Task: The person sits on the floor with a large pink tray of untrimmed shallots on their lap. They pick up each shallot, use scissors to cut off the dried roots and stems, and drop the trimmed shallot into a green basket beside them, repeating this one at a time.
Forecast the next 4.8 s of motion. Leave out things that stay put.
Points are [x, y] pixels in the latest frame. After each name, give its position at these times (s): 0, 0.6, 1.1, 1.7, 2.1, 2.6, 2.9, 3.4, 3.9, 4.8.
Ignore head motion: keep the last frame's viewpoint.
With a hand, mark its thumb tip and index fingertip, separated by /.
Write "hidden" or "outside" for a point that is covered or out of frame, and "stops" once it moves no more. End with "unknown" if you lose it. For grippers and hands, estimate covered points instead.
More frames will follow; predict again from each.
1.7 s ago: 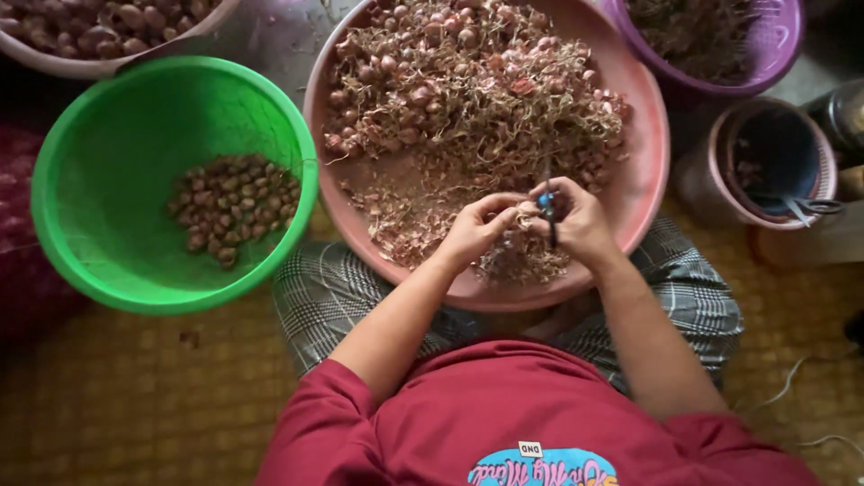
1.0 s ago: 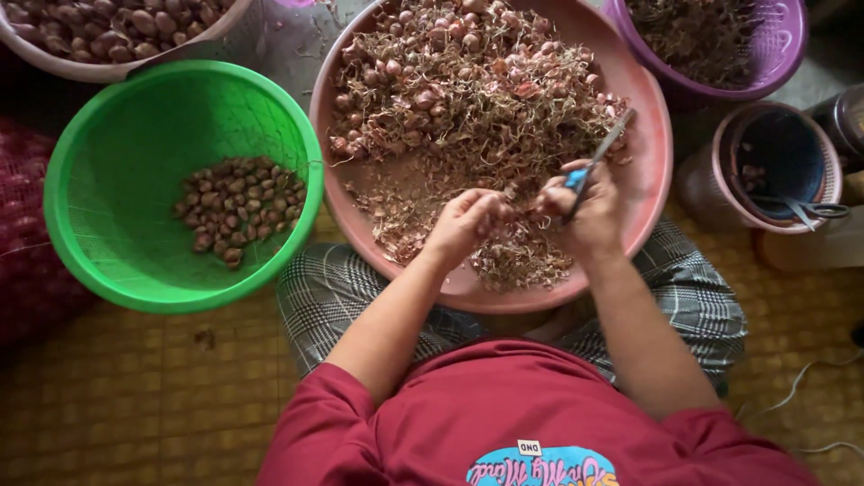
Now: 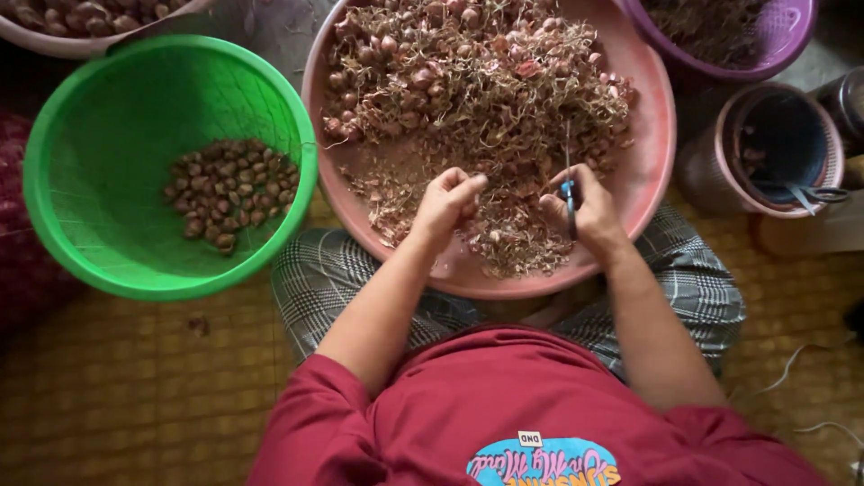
blue-handled scissors: [568, 185] [535, 202] [534, 202] [545, 210] [524, 220] [528, 220] [530, 222] [573, 161] [568, 168] [528, 224]
small shallot: hidden [515, 210] [512, 202] [497, 190] [500, 201] [503, 207] [500, 205] [465, 184] hidden hidden
small shallot: hidden hidden hidden hidden hidden hidden hidden hidden [520, 185] [474, 190]
left hand: [483, 182]/[476, 188] [508, 216]/[511, 209] [509, 204]/[503, 203] [500, 199]/[497, 187] [506, 207]/[503, 197] [508, 209]/[510, 201] [505, 206]/[507, 200] [482, 189]/[481, 180] [306, 153]/[272, 131] [463, 178]/[465, 174]
right hand: [538, 201]/[553, 189] [513, 224]/[520, 195] [514, 216]/[522, 191] [519, 235]/[546, 203] [508, 238]/[520, 221] [508, 240]/[522, 226] [512, 247]/[532, 229] [542, 180]/[571, 154] [536, 188]/[551, 161] [505, 238]/[519, 227]

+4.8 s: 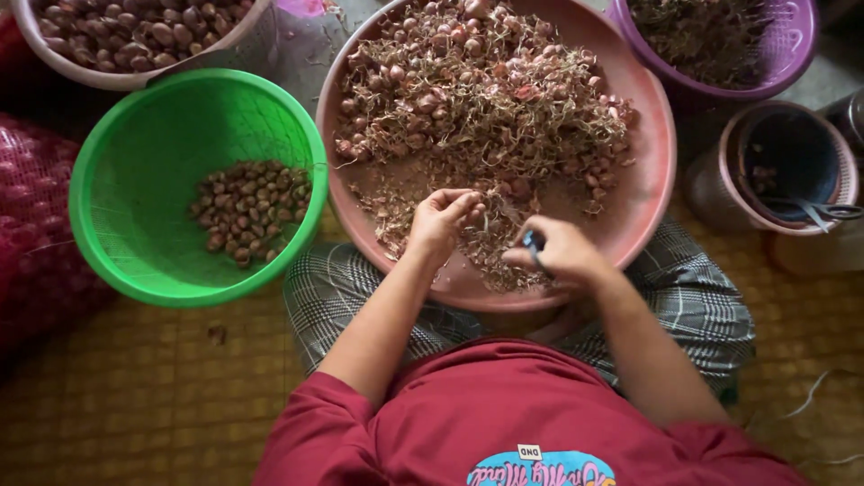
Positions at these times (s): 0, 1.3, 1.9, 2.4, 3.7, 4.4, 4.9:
blue-handled scissors: [528, 239] [535, 224] [519, 238] [539, 221] [525, 236] [534, 227] [517, 242]
small shallot: hidden hidden hidden hidden [496, 218] [482, 204] [488, 211]
left hand: [466, 195]/[468, 192] [466, 214]/[476, 199] [488, 215]/[494, 213] [462, 178]/[466, 194] [498, 219]/[492, 209] [478, 200]/[476, 192] [484, 208]/[478, 203]
right hand: [505, 253]/[520, 242] [508, 239]/[522, 228] [500, 258]/[510, 250] [518, 236]/[523, 232] [509, 262]/[530, 236] [509, 247]/[530, 228] [498, 255]/[510, 250]

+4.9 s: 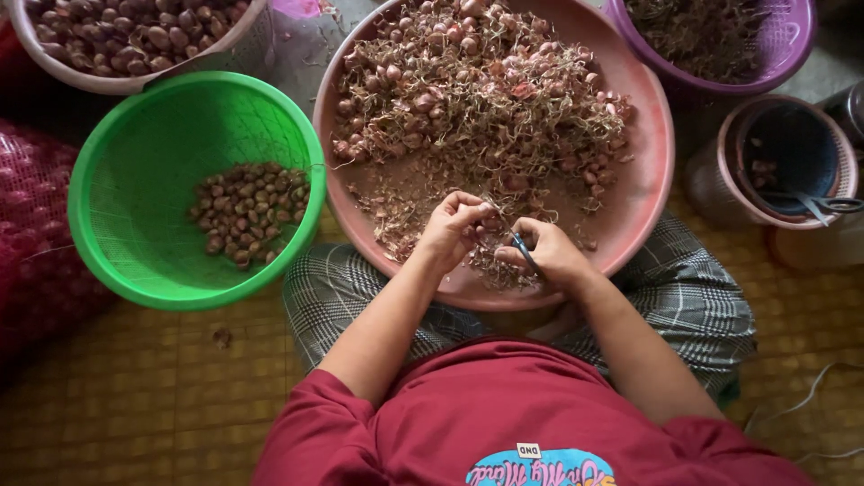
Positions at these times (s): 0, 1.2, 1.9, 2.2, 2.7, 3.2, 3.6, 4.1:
blue-handled scissors: [516, 240] [523, 236] [577, 193] [575, 190] [557, 193] [534, 204] [538, 229] [528, 239]
small shallot: hidden hidden hidden hidden hidden [515, 212] [493, 201] [500, 215]
left hand: [483, 206]/[476, 201] [500, 217]/[496, 214] [339, 167]/[311, 141] [505, 226]/[520, 218] [463, 211]/[465, 196] [518, 214]/[515, 202] [496, 204]/[489, 195] [503, 216]/[499, 210]
right hand: [497, 253]/[509, 248] [504, 257]/[520, 243] [547, 203]/[566, 189] [554, 203]/[568, 183] [547, 206]/[553, 183] [532, 210]/[531, 189] [517, 248]/[540, 225] [511, 256]/[526, 245]

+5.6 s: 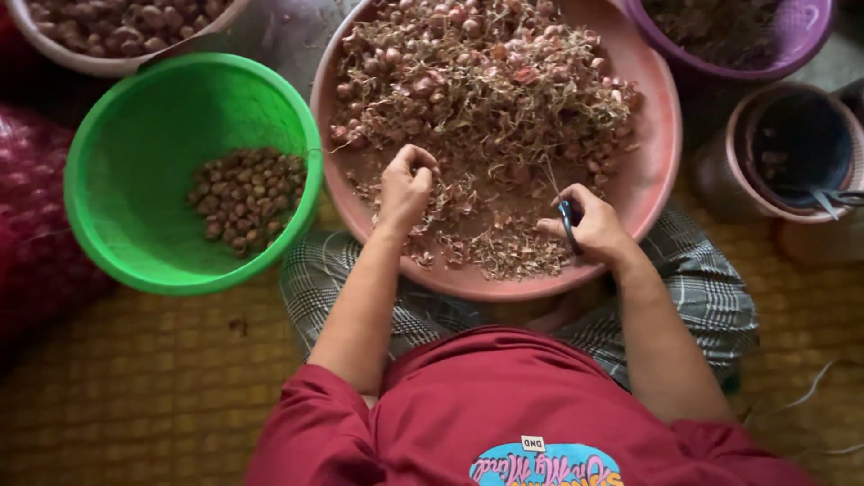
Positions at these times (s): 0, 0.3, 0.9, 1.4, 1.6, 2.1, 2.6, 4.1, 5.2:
blue-handled scissors: [563, 207] [550, 212] [568, 206] [553, 208] [550, 216] [524, 228] [554, 180] [534, 214] [550, 184]
small shallot: hidden hidden hidden hidden hidden hidden hidden [484, 187] [498, 205]
left hand: [433, 167]/[434, 163] [453, 196]/[454, 192] [497, 185]/[493, 175] [465, 182]/[466, 178] [476, 184]/[470, 179] [503, 206]/[501, 202] [391, 155]/[389, 149] [487, 188]/[480, 180] [508, 218]/[497, 200]
right hand: [538, 227]/[556, 207] [527, 233]/[547, 216] [543, 224]/[563, 205] [529, 226]/[544, 209] [526, 235]/[544, 217] [505, 242]/[519, 233] [528, 200]/[552, 175] [510, 227]/[531, 208] [519, 198]/[532, 180]

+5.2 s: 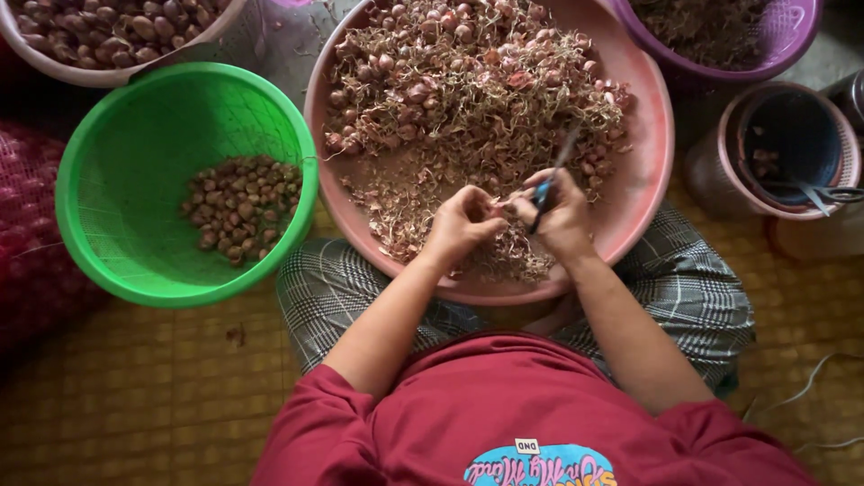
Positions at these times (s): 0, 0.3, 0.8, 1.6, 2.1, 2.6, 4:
blue-handled scissors: [545, 188] [529, 220] [523, 225] [564, 206] [560, 204] [567, 197] [567, 193]
left hand: [505, 222]/[494, 204] [490, 204]/[480, 188] [496, 214]/[495, 200] [482, 191]/[478, 188] [505, 205]/[505, 199] [506, 190]/[505, 186] [492, 181]/[491, 175]
right hand: [516, 202]/[528, 184] [514, 248]/[530, 216] [508, 257]/[524, 224] [533, 228]/[551, 209] [534, 223]/[553, 206] [542, 212]/[559, 196] [539, 203]/[556, 182]

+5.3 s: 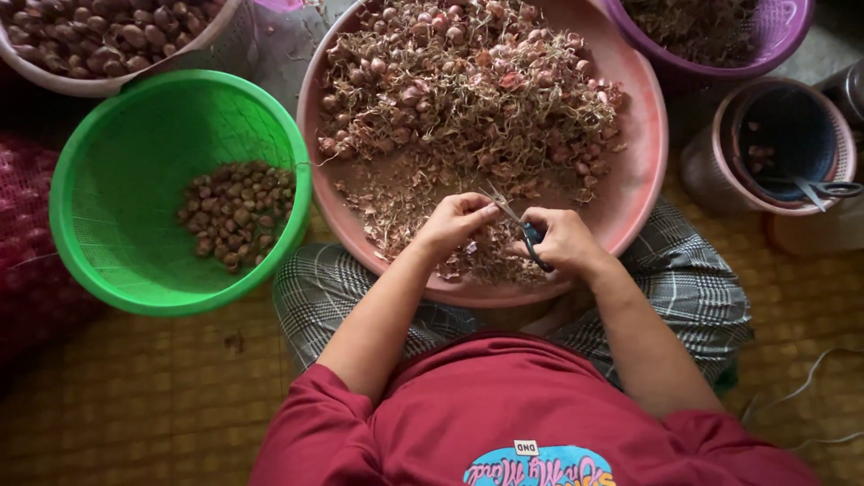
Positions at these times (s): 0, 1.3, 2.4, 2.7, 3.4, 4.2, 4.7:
blue-handled scissors: [524, 228] [532, 218] [525, 218] [522, 227] [563, 151] [561, 169] [526, 183]
left hand: [496, 209]/[499, 210] [497, 213]/[501, 205] [480, 192]/[477, 189] [488, 199]/[485, 199] [322, 160]/[289, 139] [490, 196]/[494, 190] [499, 191]/[501, 184]
right hand: [511, 249]/[521, 234] [509, 240]/[520, 219] [505, 241]/[525, 217] [504, 246]/[519, 232] [554, 160]/[567, 130] [544, 183]/[558, 159] [505, 202]/[520, 173]

